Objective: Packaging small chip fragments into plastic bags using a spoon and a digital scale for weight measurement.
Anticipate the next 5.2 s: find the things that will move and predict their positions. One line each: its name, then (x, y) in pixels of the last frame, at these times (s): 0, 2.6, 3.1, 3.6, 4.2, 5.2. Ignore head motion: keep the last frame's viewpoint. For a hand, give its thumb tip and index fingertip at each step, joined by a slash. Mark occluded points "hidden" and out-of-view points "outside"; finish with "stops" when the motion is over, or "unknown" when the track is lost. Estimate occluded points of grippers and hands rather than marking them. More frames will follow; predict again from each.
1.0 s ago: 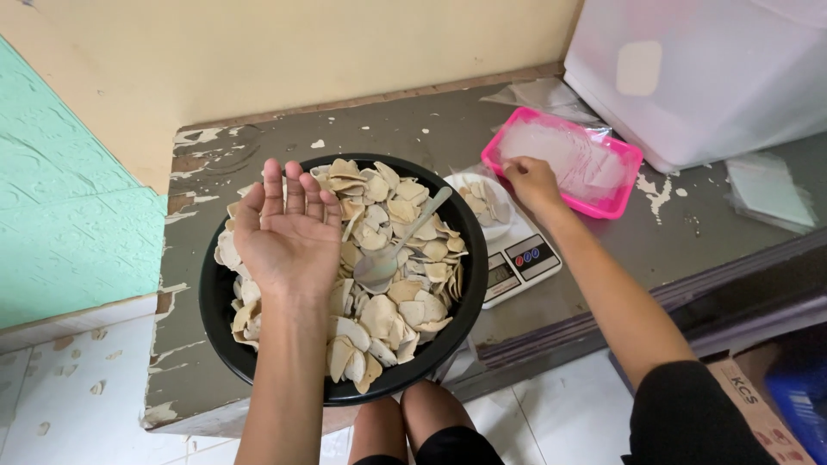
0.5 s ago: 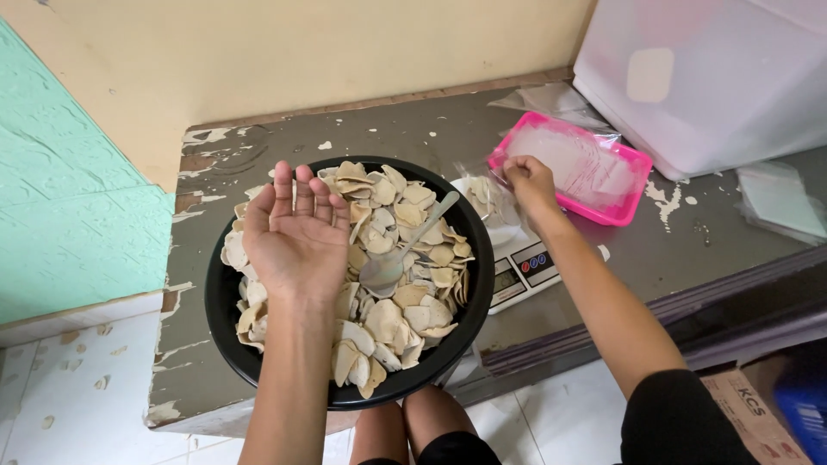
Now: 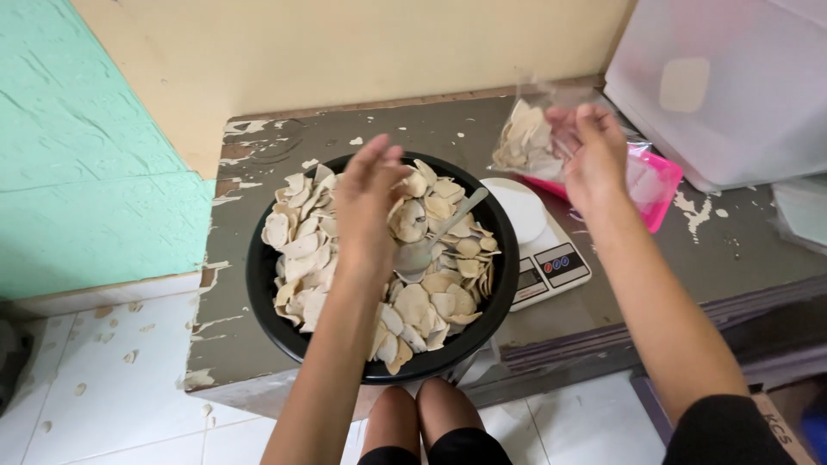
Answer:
small clear plastic bag of chips: (532, 133) (291, 99) (292, 94) (284, 89) stops
left hand: (399, 167)/(384, 141) (286, 120)/(274, 97) (288, 119)/(264, 94) (247, 96)/(229, 66) (332, 93)/(350, 80) (370, 84)/(367, 89)

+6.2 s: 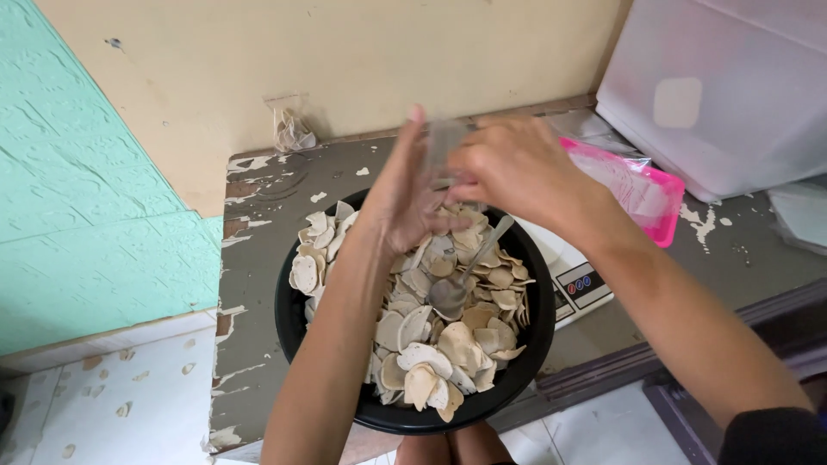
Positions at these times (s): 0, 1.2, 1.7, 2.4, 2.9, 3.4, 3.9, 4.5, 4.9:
small clear plastic bag: (443, 149) (392, 149) (405, 127) (388, 154) (380, 155) (357, 156) (353, 157) stops
metal spoon: (467, 271) (467, 271) (467, 271) (467, 271) (467, 271) (474, 269) (492, 243) (448, 183) (461, 196)
left hand: (417, 110)/(446, 138) (359, 134)/(387, 113) (384, 131)/(410, 115) (354, 121)/(397, 123) (368, 127)/(379, 116) (319, 126)/(332, 113) (311, 127)/(324, 116) stops
right hand: (451, 197)/(478, 187) (444, 184)/(426, 187) (423, 154)/(406, 117) (423, 186)/(388, 178) (432, 207)/(387, 187) (518, 254)/(514, 242) (565, 188)/(549, 223) (477, 146)/(466, 163) (513, 148)/(494, 179)

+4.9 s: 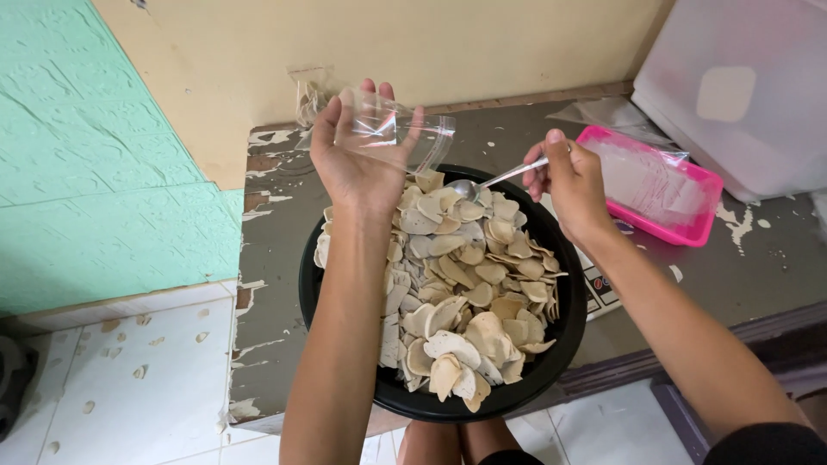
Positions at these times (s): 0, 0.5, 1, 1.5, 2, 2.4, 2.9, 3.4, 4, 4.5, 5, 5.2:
metal spoon: (494, 181) (484, 195) (478, 197) (463, 204) (468, 205) (503, 155) (449, 104) (554, 218) (517, 209) (500, 224) (477, 218) (469, 219)
left hand: (341, 101)/(355, 87) (339, 101)/(353, 88) (335, 103)/(346, 94) (338, 104)/(350, 93) (326, 108)/(338, 97) (321, 112)/(333, 99) (336, 117)/(366, 102) (330, 119)/(356, 115) (327, 117)/(354, 112) stops
right hand: (553, 133)/(528, 165) (528, 151)/(506, 177) (531, 149)/(507, 174) (497, 153)/(476, 183) (520, 152)/(499, 178) (579, 92)/(551, 123) (474, 38)/(468, 78) (592, 172)/(577, 212) (566, 162)/(539, 198) (540, 172)/(517, 205) (528, 164)/(502, 197) (508, 171)/(483, 205)

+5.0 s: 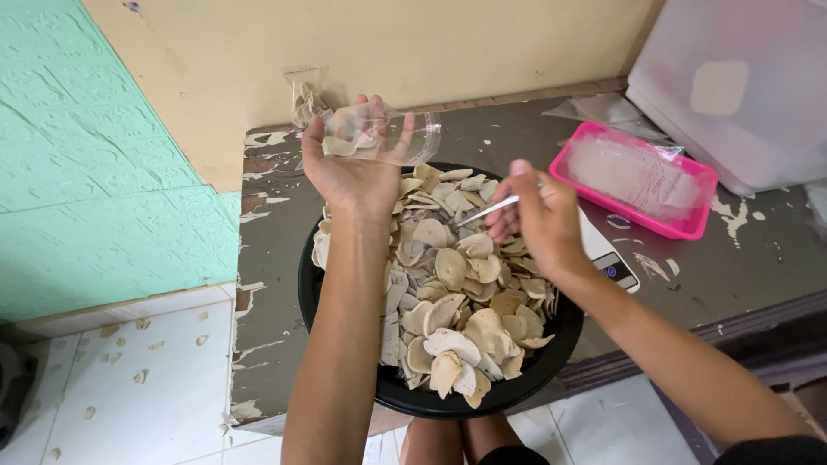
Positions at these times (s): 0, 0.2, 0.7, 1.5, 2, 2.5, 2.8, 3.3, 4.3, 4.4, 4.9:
metal spoon: (474, 217) (466, 218) (489, 192) (529, 156) (533, 219) (534, 213) (524, 228) (524, 240) (437, 102) (414, 106) (499, 179)
left hand: (320, 121)/(348, 110) (318, 119)/(347, 109) (307, 122)/(336, 110) (310, 124)/(338, 106) (309, 122)/(332, 120) (313, 123)/(333, 110) (309, 125)/(335, 106) (312, 128)/(338, 107) (335, 125)/(359, 110) (331, 127)/(362, 110) (299, 131)/(328, 130)
right hand: (524, 162)/(499, 196) (504, 169)/(480, 203) (551, 139)/(526, 170) (585, 95)/(558, 122) (585, 156)/(559, 192) (582, 142)/(562, 185) (555, 155)/(543, 199) (550, 175)/(541, 213) (471, 23)/(456, 70) (437, 24)/(432, 75) (537, 134)/(520, 161)

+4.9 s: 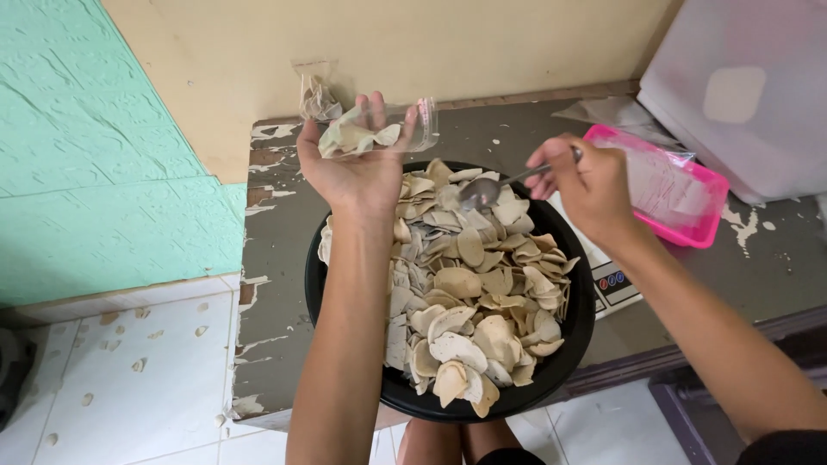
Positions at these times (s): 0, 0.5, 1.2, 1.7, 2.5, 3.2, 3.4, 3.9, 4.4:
small clear plastic bag: (372, 130) (372, 131) (375, 131) (394, 137) (345, 124) (348, 130) (349, 131) (351, 132) (356, 135)
metal spoon: (513, 180) (501, 208) (520, 192) (507, 103) (459, 134) (462, 162) (487, 195) (485, 212) (486, 227)
left hand: (311, 124)/(338, 124) (313, 123)/(338, 124) (313, 122)/(337, 124) (338, 121)/(363, 112) (277, 123)/(300, 118) (280, 127)/(304, 119) (283, 128)/(306, 120) (286, 130)/(308, 124) (291, 133)/(312, 128)
right hand: (555, 135)/(536, 162) (543, 164)/(511, 198) (572, 144)/(538, 176) (571, 29)/(537, 72) (502, 117)/(481, 121) (507, 139)/(482, 152) (534, 163)/(510, 177) (530, 178)/(505, 197) (524, 179)/(502, 205)

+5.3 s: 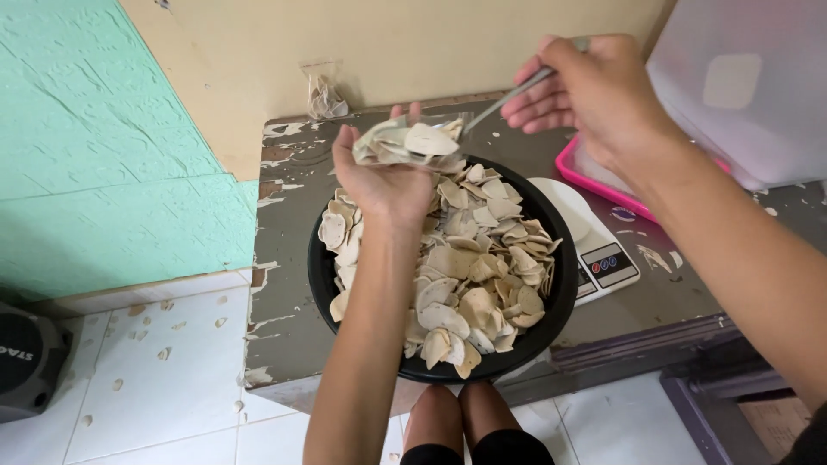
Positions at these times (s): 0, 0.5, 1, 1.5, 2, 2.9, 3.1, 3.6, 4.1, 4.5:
small clear plastic bag: (406, 143) (388, 158) (393, 151) (440, 125) (433, 131) (636, 139) (591, 181) (556, 194) (553, 201) (553, 201)
metal spoon: (498, 105) (499, 74) (498, 203) hidden hidden (504, 207) stops
left hand: (348, 129)/(378, 113) (336, 161)/(366, 132) (342, 168)/(386, 135) (384, 153)/(412, 135) (417, 161)/(416, 159) (360, 190)/(335, 166) (329, 208)/(315, 188) (337, 201)/(317, 189) (323, 211)/(304, 207) (345, 217)/(320, 212)
right hand: (544, 52)/(517, 83) (578, 4)/(543, 42) (532, 184)/(535, 174) (421, 169)/(431, 158) (444, 127)/(448, 105) (677, 104)/(660, 106) (618, 158)/(606, 156) (568, 175)/(562, 177) (652, 192)/(642, 184) (668, 201)/(657, 192)

